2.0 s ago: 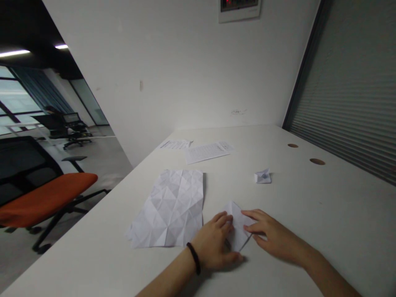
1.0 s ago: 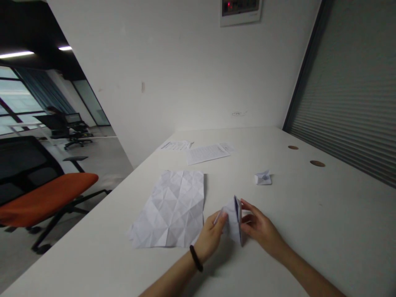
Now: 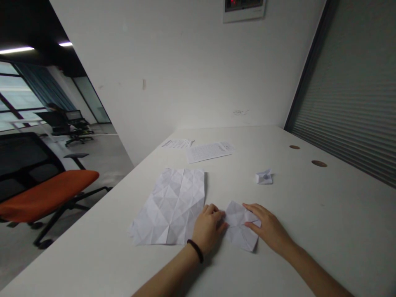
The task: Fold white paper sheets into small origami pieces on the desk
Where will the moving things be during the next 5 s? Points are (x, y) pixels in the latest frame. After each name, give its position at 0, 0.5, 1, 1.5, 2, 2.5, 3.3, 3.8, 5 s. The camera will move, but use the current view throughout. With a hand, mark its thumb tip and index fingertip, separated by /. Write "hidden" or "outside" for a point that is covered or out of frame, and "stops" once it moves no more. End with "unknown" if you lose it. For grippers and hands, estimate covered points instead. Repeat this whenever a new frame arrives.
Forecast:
white origami paper sheet: (241, 225) (239, 227) (239, 221) (235, 212) (242, 216) (233, 215) (241, 213) (239, 215) (237, 213)
left hand: (225, 223)/(227, 217) (229, 237)/(241, 224) (249, 253)/(240, 216) (232, 232)/(233, 204) (228, 226)/(235, 201) (224, 219)/(222, 194) (217, 228)/(232, 206) (230, 233)/(237, 219) (222, 223)/(229, 225)
right hand: (248, 222)/(241, 205) (256, 230)/(239, 227) (248, 220)/(244, 199) (243, 223)/(235, 209) (258, 218)/(244, 205) (246, 237)/(237, 229) (238, 222)/(231, 212) (246, 215)/(241, 205) (254, 226)/(254, 230)

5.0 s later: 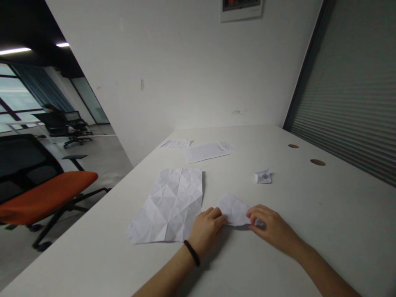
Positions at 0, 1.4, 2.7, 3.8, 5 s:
white origami paper sheet: (236, 212) (245, 240) (239, 223) (231, 212) (243, 237)
left hand: (221, 223)/(228, 224) (260, 286)/(247, 216) (219, 221)/(225, 211) (233, 233)/(233, 235) (220, 215)/(228, 202)
right hand: (253, 225)/(253, 229) (250, 215)/(248, 212) (254, 227)/(248, 215) (247, 230)/(232, 223) (263, 202)/(259, 204)

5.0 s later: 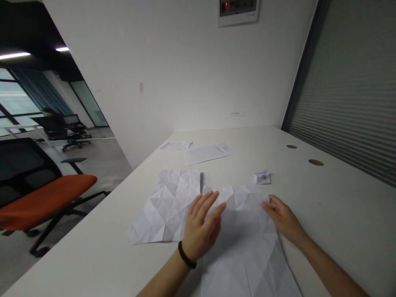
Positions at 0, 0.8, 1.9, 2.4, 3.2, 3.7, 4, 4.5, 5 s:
white origami paper sheet: (243, 238) (243, 245) (177, 208) (171, 204) (170, 209) stops
small white origami piece: (262, 177) (262, 177) (262, 177) (262, 177) (257, 179) (235, 221) stops
left hand: (219, 217)/(227, 203) (218, 226)/(217, 207) (165, 191)/(170, 181) (196, 210)/(194, 194) (229, 241)/(231, 219) (224, 226)/(221, 206) (227, 228)/(229, 215) (232, 231)/(233, 227) (227, 223)/(230, 210)
right hand: (262, 203)/(258, 204) (245, 220)/(246, 202) (251, 216)/(250, 202) (250, 216)/(250, 203) (254, 186)/(249, 178) (249, 226)/(238, 222) (247, 229)/(241, 212) (238, 222)/(238, 225) (238, 219)/(238, 216)

